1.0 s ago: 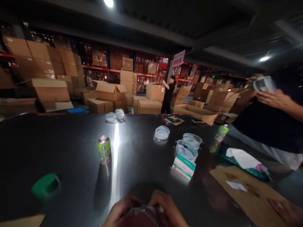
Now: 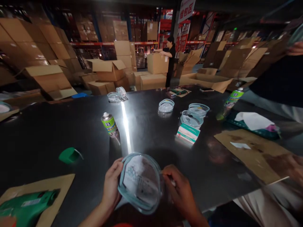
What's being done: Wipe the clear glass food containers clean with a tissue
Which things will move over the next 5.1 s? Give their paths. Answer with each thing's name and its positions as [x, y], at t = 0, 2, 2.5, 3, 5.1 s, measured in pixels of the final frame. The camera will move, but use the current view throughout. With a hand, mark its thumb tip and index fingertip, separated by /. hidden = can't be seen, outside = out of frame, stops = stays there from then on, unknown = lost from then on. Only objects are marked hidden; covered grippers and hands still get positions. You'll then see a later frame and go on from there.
clear glass food container with lid: [166, 106] [166, 106] [166, 106] [166, 106] [160, 109]
white tissue: hidden hidden [168, 163] [152, 148] hidden
left hand: [125, 162]/[126, 160] [167, 174]/[166, 173] [165, 156]/[165, 148] [145, 129]/[144, 133] unknown

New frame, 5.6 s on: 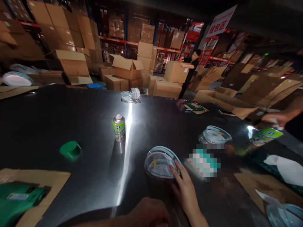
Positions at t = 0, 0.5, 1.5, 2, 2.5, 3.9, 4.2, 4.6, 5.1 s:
clear glass food container with lid: [162, 163] [171, 151] [166, 145] [165, 144] [166, 144] [165, 151] [165, 155] [165, 155] [160, 140]
white tissue: hidden hidden [145, 179] [144, 180] [146, 182] [144, 170] [134, 177] [134, 178] [135, 175]
right hand: [172, 177]/[169, 166] [183, 168]/[183, 161] [166, 152]/[164, 147] [164, 152]/[162, 146] [165, 150]/[162, 149] [170, 152]/[172, 161] [170, 155]/[175, 163] [172, 154]/[177, 163] [172, 147]/[170, 150]

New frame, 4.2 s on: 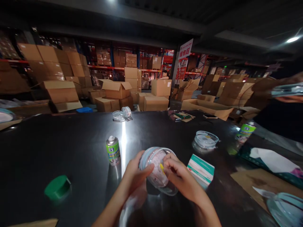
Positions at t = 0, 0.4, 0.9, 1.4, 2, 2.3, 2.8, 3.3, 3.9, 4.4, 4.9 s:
clear glass food container with lid: [160, 168] [160, 169] [153, 154] [155, 156] [156, 158] [158, 160] [158, 161] [158, 161] [156, 159] [157, 161] [158, 162]
white tissue: [134, 202] [134, 203] [134, 199] [137, 203] [134, 206] [136, 205] stops
left hand: [152, 164]/[152, 155] [151, 162]/[150, 155] [143, 153]/[141, 146] [148, 160]/[144, 147] [148, 161]/[144, 148] [149, 161]/[145, 148] [150, 162]/[146, 148] [151, 163]/[146, 149] [149, 162]/[144, 148] [151, 162]/[146, 149] [149, 160]/[145, 149]
right hand: [165, 167]/[171, 176] [166, 166]/[172, 175] [165, 159]/[163, 162] [159, 163]/[156, 163] [159, 167]/[153, 164] [158, 167]/[155, 164] [160, 166]/[156, 166] [159, 166]/[156, 166] [158, 167]/[155, 167] [159, 167]/[158, 172] [160, 166]/[160, 173]

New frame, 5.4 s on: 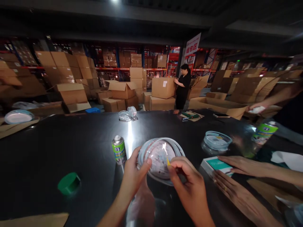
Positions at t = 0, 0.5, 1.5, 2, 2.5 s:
white tissue: [141, 204] [142, 210] [143, 208] [143, 211] [142, 210]
left hand: [151, 158]/[148, 147] [155, 163]/[149, 150] [154, 162]/[148, 148] [157, 167]/[151, 149] [158, 166]/[152, 150]
right hand: [171, 167]/[170, 172] [165, 171]/[161, 167] stops

